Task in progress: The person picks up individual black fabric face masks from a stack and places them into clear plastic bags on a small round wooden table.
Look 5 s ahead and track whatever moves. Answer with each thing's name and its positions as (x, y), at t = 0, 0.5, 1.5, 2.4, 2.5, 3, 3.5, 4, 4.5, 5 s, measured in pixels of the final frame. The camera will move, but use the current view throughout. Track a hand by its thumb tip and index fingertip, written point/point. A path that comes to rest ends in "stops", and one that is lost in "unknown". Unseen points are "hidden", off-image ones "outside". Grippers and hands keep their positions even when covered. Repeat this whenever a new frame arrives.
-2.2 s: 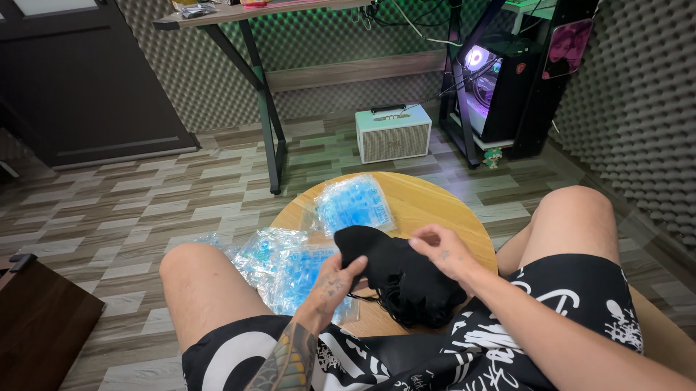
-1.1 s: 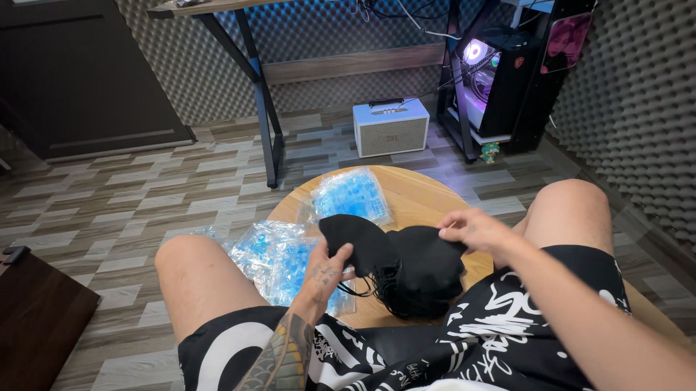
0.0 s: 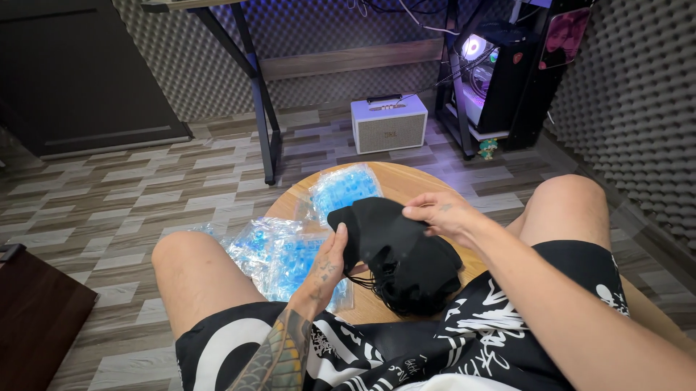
stack of black face masks: (348, 230) (363, 234) (358, 236) (356, 236) (355, 234) (363, 239) stops
black face mask: (386, 226) (366, 234) hidden hidden hidden hidden hidden hidden hidden hidden
black face mask: hidden hidden (417, 260) (423, 216) (423, 197) (373, 235) (368, 234) hidden hidden hidden
black face mask: hidden hidden hidden hidden hidden hidden hidden (419, 264) (419, 264) (426, 248)
left hand: (348, 218)/(355, 226) (368, 234)/(372, 230) (366, 237)/(364, 239) (366, 234)/(361, 235) (361, 233)/(359, 236) (354, 225)/(360, 237) (356, 220)/(368, 230) (351, 235)/(351, 232) (365, 237)/(364, 235) (361, 237)/(361, 236)
right hand: (404, 214)/(405, 210) (383, 227)/(385, 217) (430, 268)/(444, 250) (442, 199)/(439, 195) (443, 186)/(438, 181) (395, 223)/(401, 219) (384, 223)/(391, 217) (426, 240)/(432, 232) (434, 268)/(442, 259) (443, 236)/(444, 232)

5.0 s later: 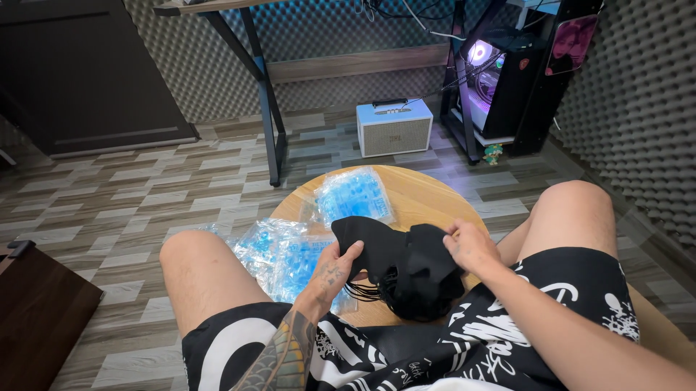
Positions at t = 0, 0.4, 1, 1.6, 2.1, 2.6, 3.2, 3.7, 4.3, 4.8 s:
black face mask: (428, 251) (422, 212) (373, 240) hidden hidden hidden hidden hidden hidden hidden
black face mask: hidden hidden hidden (422, 265) (422, 265) (421, 256) (418, 207) (370, 236) (366, 235) hidden
left hand: (365, 239)/(364, 238) (362, 239)/(360, 236) (374, 237)/(370, 231) (371, 238)/(371, 235) (365, 237)/(363, 233) (366, 237)/(364, 234) (359, 236)/(360, 233) (375, 236)/(366, 225) (380, 240)/(365, 222) (366, 238)/(364, 241)
right hand: (445, 239)/(447, 236) (444, 204)/(444, 199) (390, 235)/(397, 225) (421, 227)/(421, 221) (434, 275)/(443, 256) (440, 249)/(445, 245) (441, 206)/(444, 202) (392, 235)/(398, 226) (390, 228)/(373, 210) (422, 232)/(424, 223)

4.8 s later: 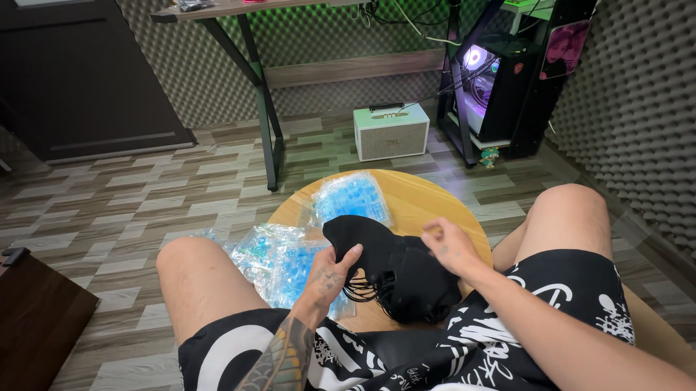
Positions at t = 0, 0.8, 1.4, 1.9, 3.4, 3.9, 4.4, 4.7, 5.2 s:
black face mask: (422, 274) (418, 268) (429, 207) (371, 241) hidden hidden hidden hidden hidden
black face mask: hidden hidden hidden hidden (424, 273) (424, 273) (420, 269) (420, 264) (393, 227)
left hand: (365, 244)/(364, 246) (364, 246)/(363, 246) (356, 243)/(356, 245) (355, 234)/(354, 243) (379, 245)/(379, 247) (377, 249)/(376, 247) (376, 250)/(375, 247) (369, 248)/(368, 247) (361, 244)/(359, 243)
right hand: (421, 236)/(423, 227) (436, 271)/(441, 265) (449, 199)/(445, 200) (394, 227)/(398, 223) (417, 220)/(413, 223) (430, 285)/(446, 265) (438, 275)/(445, 265) (434, 254)/(438, 246) (417, 208)/(414, 204)

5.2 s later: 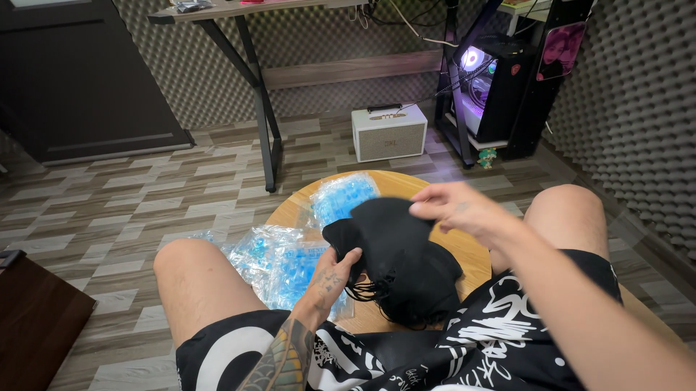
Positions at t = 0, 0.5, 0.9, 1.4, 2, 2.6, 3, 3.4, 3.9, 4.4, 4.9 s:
stack of black face masks: (350, 239) (367, 243) (368, 239) (372, 240) (369, 241) (364, 240) (362, 240) (360, 240) (366, 242) (365, 240) (365, 236)
black face mask: (391, 227) (377, 244) (370, 241) (372, 241) hidden hidden hidden hidden hidden hidden hidden
black face mask: hidden hidden hidden hidden (418, 271) (418, 271) (417, 265) (416, 201) (376, 243) (368, 241) hidden
left hand: (360, 244)/(358, 244) (358, 232)/(371, 243) (378, 242)/(377, 247) (384, 247)/(380, 251) (375, 244)/(373, 250) (371, 247)/(369, 247) (365, 245)/(363, 243) (358, 243)/(353, 238) (356, 231)/(370, 242) (375, 239)/(366, 233) (377, 242)/(373, 254)
right hand: (416, 208)/(413, 204) (400, 235)/(403, 231) (392, 234)/(392, 218) (392, 241)/(390, 227) (423, 256)/(432, 244) (432, 281)/(450, 259) (439, 255)/(443, 250) (442, 197)/(441, 192) (393, 232)/(393, 225) (390, 229)/(390, 220) (415, 238)/(420, 235)

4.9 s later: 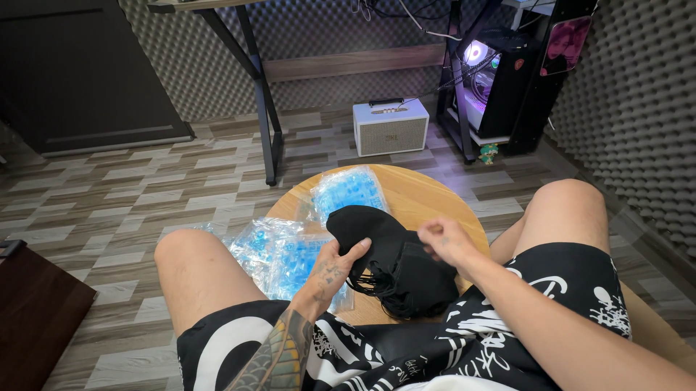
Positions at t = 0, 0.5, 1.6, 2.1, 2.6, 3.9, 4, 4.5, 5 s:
stack of black face masks: (365, 230) (363, 231) (356, 228) (353, 223) (360, 226) (377, 193) (379, 190) (389, 189) (408, 204)
black face mask: (422, 272) (422, 272) (431, 222) (431, 226) (386, 230) hidden hidden hidden hidden
left hand: (377, 237)/(374, 249) (371, 234)/(370, 246) (358, 235)/(354, 238) (356, 231)/(350, 229) (373, 233)/(373, 230) (379, 187)/(380, 202) (383, 182)/(383, 201) (390, 185)/(364, 186) (411, 168)/(387, 133)
right hand: (416, 233)/(420, 231) (427, 280)/(443, 260) (447, 209)/(446, 204) (441, 209)/(442, 205) (384, 219)/(377, 216) (392, 198)/(406, 197) (389, 194)/(393, 181) (398, 197)/(391, 193) (410, 193)/(395, 200)

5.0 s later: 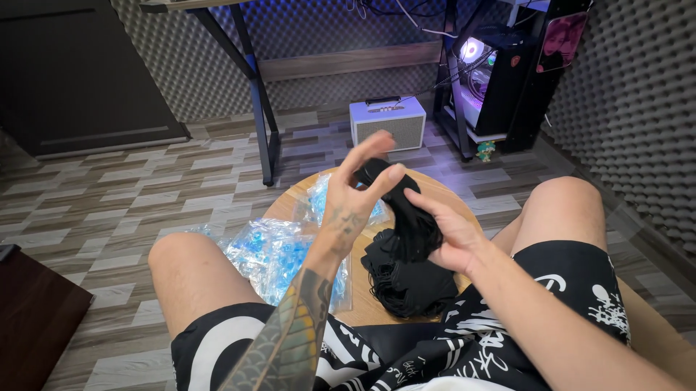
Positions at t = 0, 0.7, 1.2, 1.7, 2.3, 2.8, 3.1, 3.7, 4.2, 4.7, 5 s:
stack of black face masks: (405, 203) (429, 198) (427, 210) (432, 206) (429, 213) (331, 246) (329, 219) (348, 173) (403, 156) (413, 159) (406, 185)
clear plastic bag: hidden (315, 272) (315, 272) (315, 268) (308, 259) (312, 252) (314, 247) (329, 172) (365, 137) (381, 122) (368, 127)
left hand: (406, 168)/(382, 132) (329, 255)/(320, 253) (348, 293)/(334, 259) (297, 273)/(269, 265) (297, 243)/(285, 241) (298, 210)/(291, 214) (254, 209)/(276, 226) (290, 261)/(247, 259) (325, 204)/(291, 206) (332, 150)/(327, 142) (325, 135)/(326, 133)
right hand: (406, 192)/(391, 199) (428, 193)/(439, 203) (425, 204)/(433, 212) (431, 200)/(439, 211) (429, 208)/(437, 216) (338, 254)/(341, 245) (336, 218)/(344, 228) (353, 179)/(362, 179) (400, 158)/(407, 156) (416, 164)/(410, 171) (409, 186)/(405, 195)

